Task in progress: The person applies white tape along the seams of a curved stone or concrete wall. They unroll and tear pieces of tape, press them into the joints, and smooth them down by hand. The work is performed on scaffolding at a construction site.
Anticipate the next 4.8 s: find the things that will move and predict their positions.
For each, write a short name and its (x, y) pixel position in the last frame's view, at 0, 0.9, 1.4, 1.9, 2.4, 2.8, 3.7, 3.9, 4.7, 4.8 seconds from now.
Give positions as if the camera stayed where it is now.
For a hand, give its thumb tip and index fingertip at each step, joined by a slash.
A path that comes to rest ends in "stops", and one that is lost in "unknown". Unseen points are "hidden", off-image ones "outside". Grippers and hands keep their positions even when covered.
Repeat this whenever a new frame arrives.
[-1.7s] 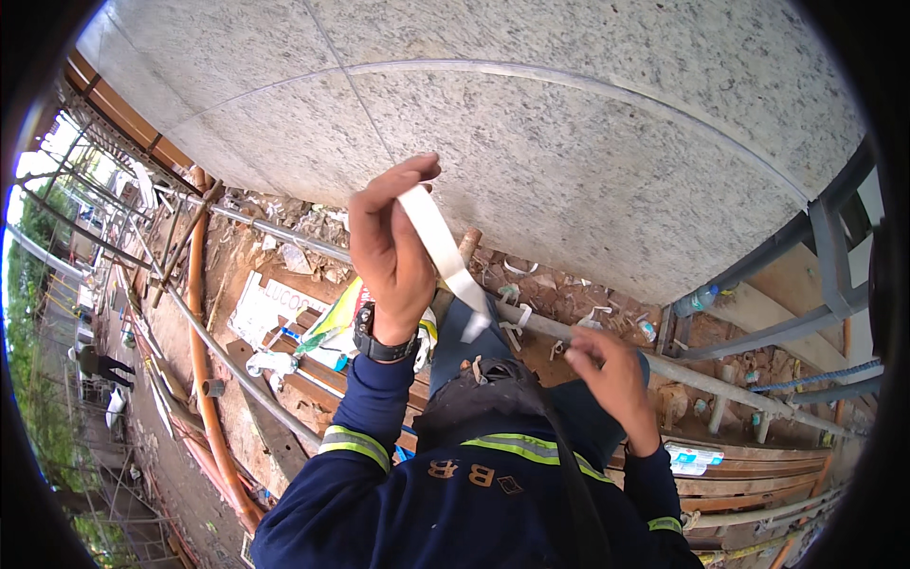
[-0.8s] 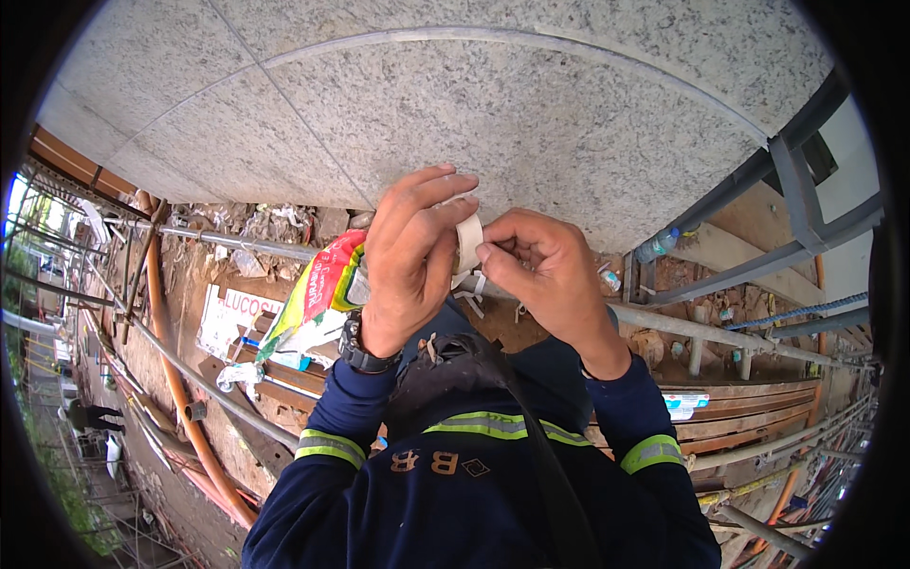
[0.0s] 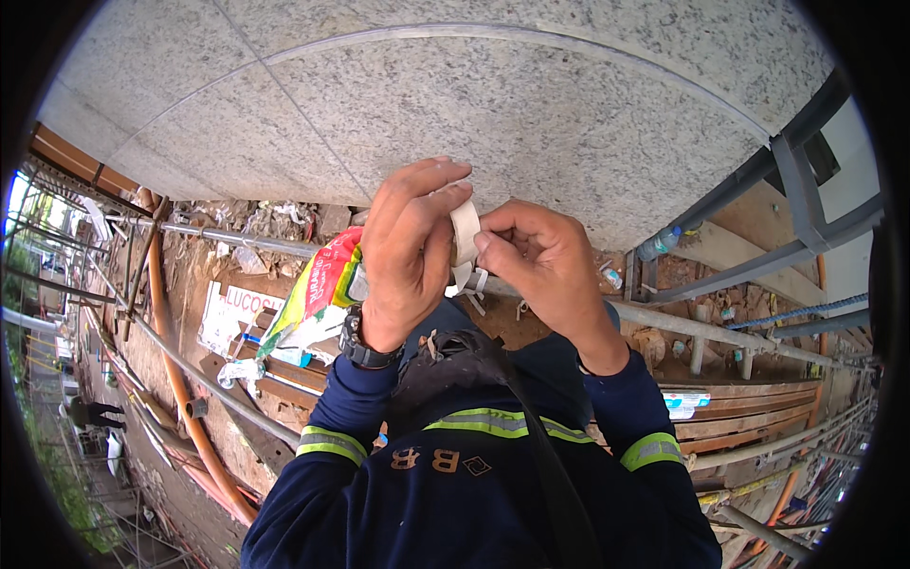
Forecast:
white tape roll: (461, 235) (437, 214) (426, 221) (373, 195) (403, 213) (444, 233) (488, 287) (453, 241) (370, 204) (367, 202)
left hand: (431, 211)/(462, 190) (409, 188)/(414, 167) (395, 184)/(412, 170) (341, 167)/(360, 151) (379, 188)/(387, 168) (424, 221)/(423, 212) (483, 262)/(490, 245) (435, 226)/(440, 211) (346, 184)/(350, 176) (342, 181)/(347, 174)
right hand: (479, 245)/(476, 240) (474, 280)/(471, 271) (491, 304)/(491, 314) (494, 320)/(499, 329) (510, 306)/(511, 312) (529, 289)/(515, 281) (544, 306)/(536, 304) (537, 311)/(535, 313) (527, 338)/(534, 335) (530, 338)/(536, 335)

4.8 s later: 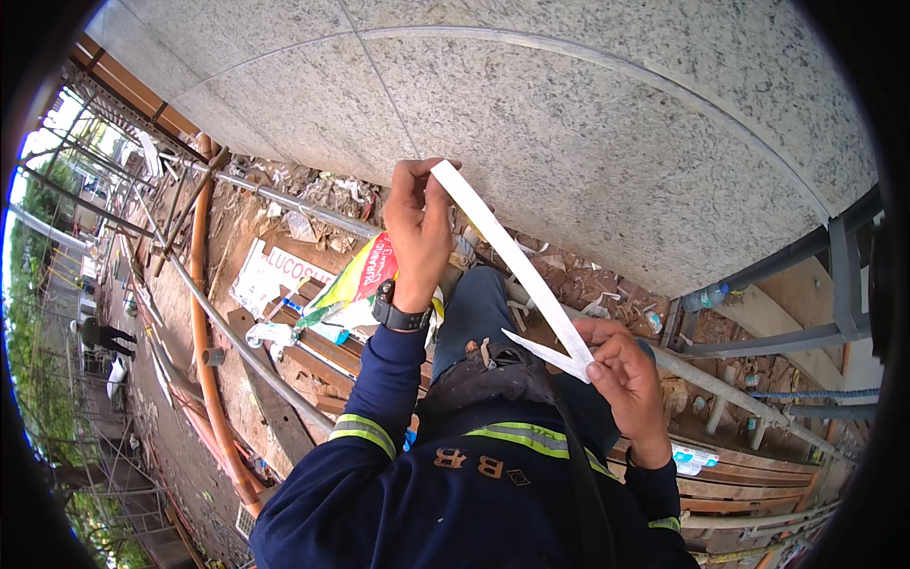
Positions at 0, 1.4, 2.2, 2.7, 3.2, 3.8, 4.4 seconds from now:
white tape roll: (461, 201) (468, 221) (520, 235) (416, 205) (478, 218) (427, 189) (424, 201)
left hand: (436, 173)/(442, 168) (457, 182)/(471, 169) (506, 243)/(499, 226) (402, 179)/(451, 184) (462, 189)/(508, 199) (398, 158)/(439, 160) (368, 164)/(387, 178)
right hand: (587, 368)/(592, 366) (657, 280)/(643, 257) (552, 264)/(548, 272) (537, 292)/(535, 290) (507, 285)/(503, 283) (556, 316)/(560, 327) (615, 297)/(621, 297)

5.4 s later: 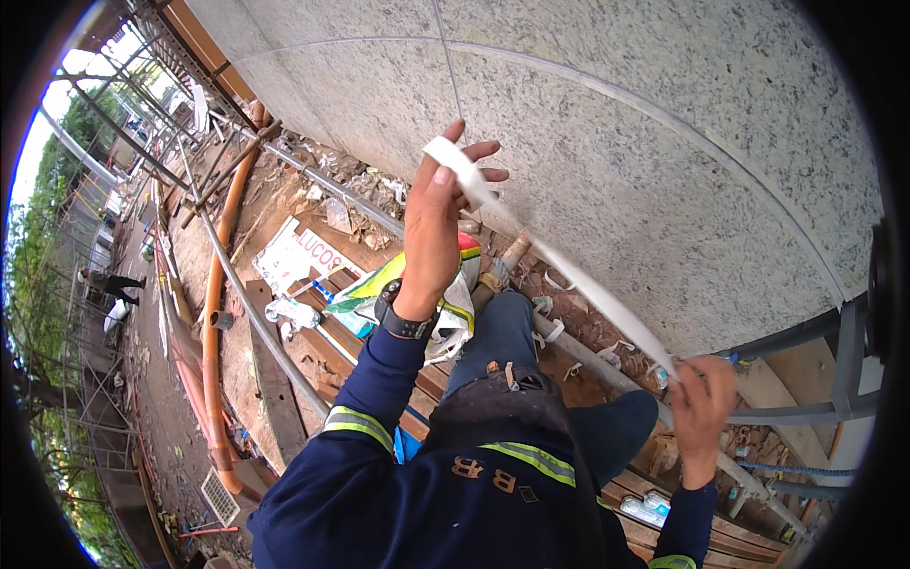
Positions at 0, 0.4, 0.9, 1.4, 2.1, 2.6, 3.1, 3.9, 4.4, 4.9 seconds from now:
white tape roll: (459, 174) (529, 233) (523, 214) (513, 204) (530, 213) (524, 229) (537, 272) (546, 265) (795, 333) (635, 343)
left hand: (444, 165)/(460, 127) (528, 242)/(554, 171) (506, 194)/(542, 169) (493, 196)/(518, 151) (519, 191)/(542, 173) (484, 191)/(525, 174) (487, 239)/(534, 249) (509, 227)/(552, 230) (488, 236)/(514, 212) (573, 329)/(567, 264)
right hand: (669, 381)/(680, 368) (572, 307)/(568, 274) (584, 327)/(571, 343) (603, 307)/(601, 292) (574, 297)/(571, 305) (610, 320)/(615, 324) (694, 286)/(706, 288) (681, 296)/(688, 299) (868, 289)/(862, 274) (683, 303)/(691, 300)

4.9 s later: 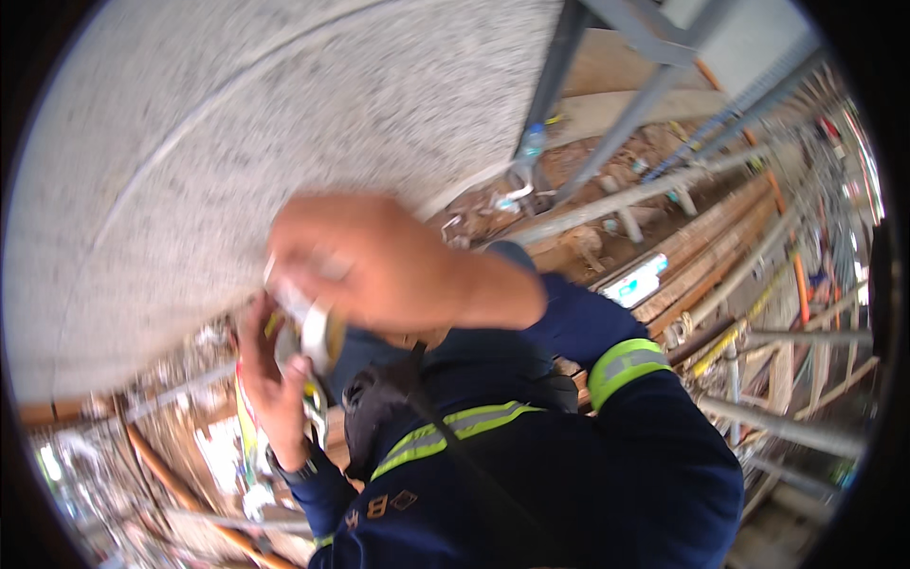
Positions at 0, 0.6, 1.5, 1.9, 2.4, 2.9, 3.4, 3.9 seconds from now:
white tape roll: (318, 334) (535, 176) (540, 192) stops
left hand: (304, 356)/(264, 306) (300, 321)/(264, 275) (337, 425)/(333, 402) (339, 403)/(355, 399) (333, 365)/(364, 364) (338, 367)/(366, 368) (339, 363)/(366, 363) (351, 367)/(372, 363)
right hand: (293, 266)/(295, 253) (547, 229)/(550, 230) (587, 57)/(596, 37) (592, 10)/outside (540, 22)/(559, 6) (545, 10)/outside outside (436, 144)/(430, 129)

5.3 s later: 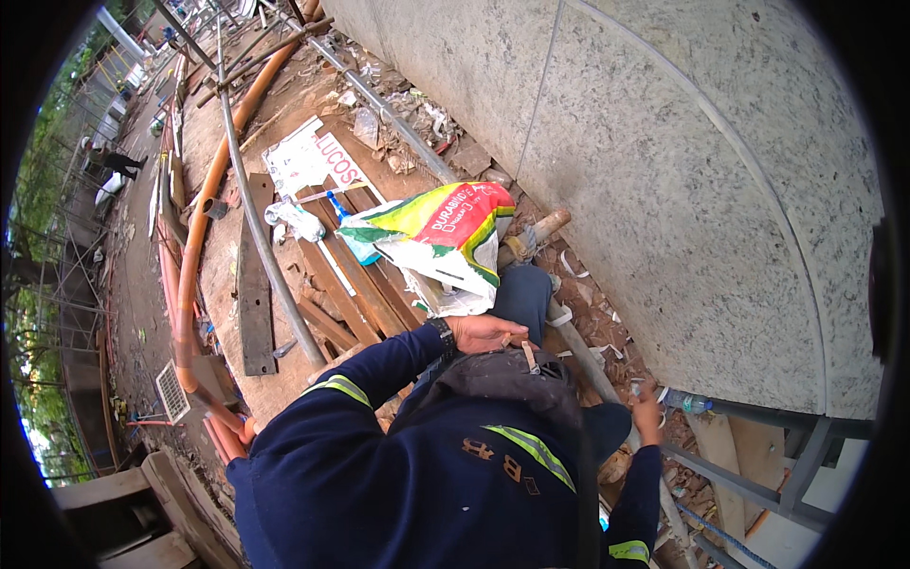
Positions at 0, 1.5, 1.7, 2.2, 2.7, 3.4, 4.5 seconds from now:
white tape roll: hidden hidden (440, 271) (569, 300) (644, 364) (648, 361) (692, 374)
left hand: (521, 327)/(531, 347) (432, 274)/(441, 255) (430, 277)/(431, 258) (553, 273)/(564, 262) (603, 287)/(611, 284) (619, 330)/(617, 334) (572, 268)/(561, 267)
right hand: (626, 392)/(631, 387) (612, 398)/(616, 395) (610, 396)/(614, 394) (616, 335)/(628, 297) (665, 339)/(655, 323) (665, 338)/(657, 324) (693, 375)/(705, 360)

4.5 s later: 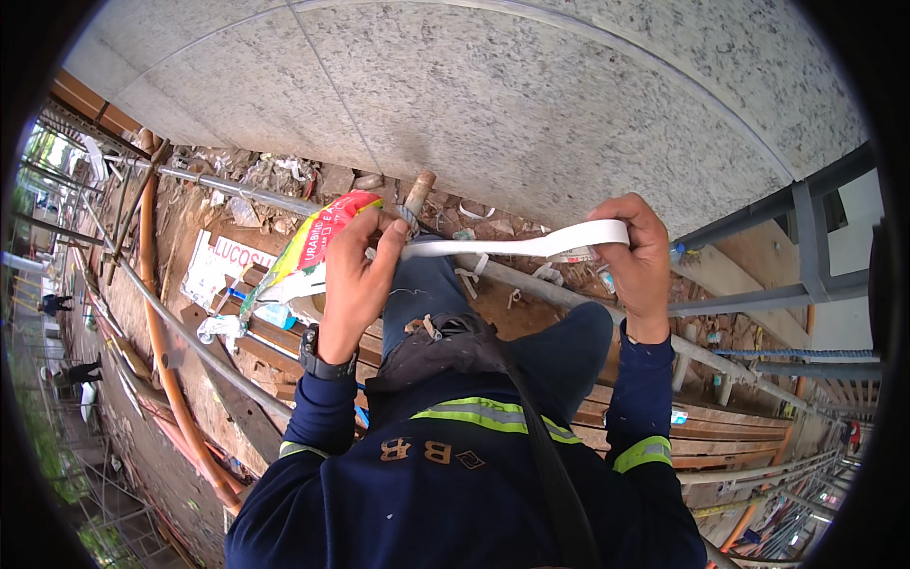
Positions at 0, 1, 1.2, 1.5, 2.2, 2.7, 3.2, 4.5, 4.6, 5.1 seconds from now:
white tape roll: (587, 239) (584, 240) (586, 266) (574, 286) (552, 264) (532, 241) (535, 239) (373, 297) (361, 316) hidden
small piece of white tape: hidden hidden hidden hidden hidden hidden hidden (246, 244) (246, 244) (276, 227)
left hand: (396, 225)/(393, 230) (510, 262)/(511, 279) (497, 266)/(489, 283) (488, 274)/(476, 277) (495, 269)/(487, 259) (489, 251)/(475, 212) (494, 255)/(489, 242) (254, 236)/(263, 230) (246, 239)/(255, 231) (272, 246)/(280, 212)
right hand: (591, 239)/(591, 216) (577, 233)/(574, 207) (578, 279)/(573, 248) (579, 318)/(577, 287) (537, 278)/(535, 217) (511, 265)/(507, 235) (511, 263)/(513, 245) (370, 328)/(354, 307) (363, 333)/(345, 313) (340, 296)/(327, 278)

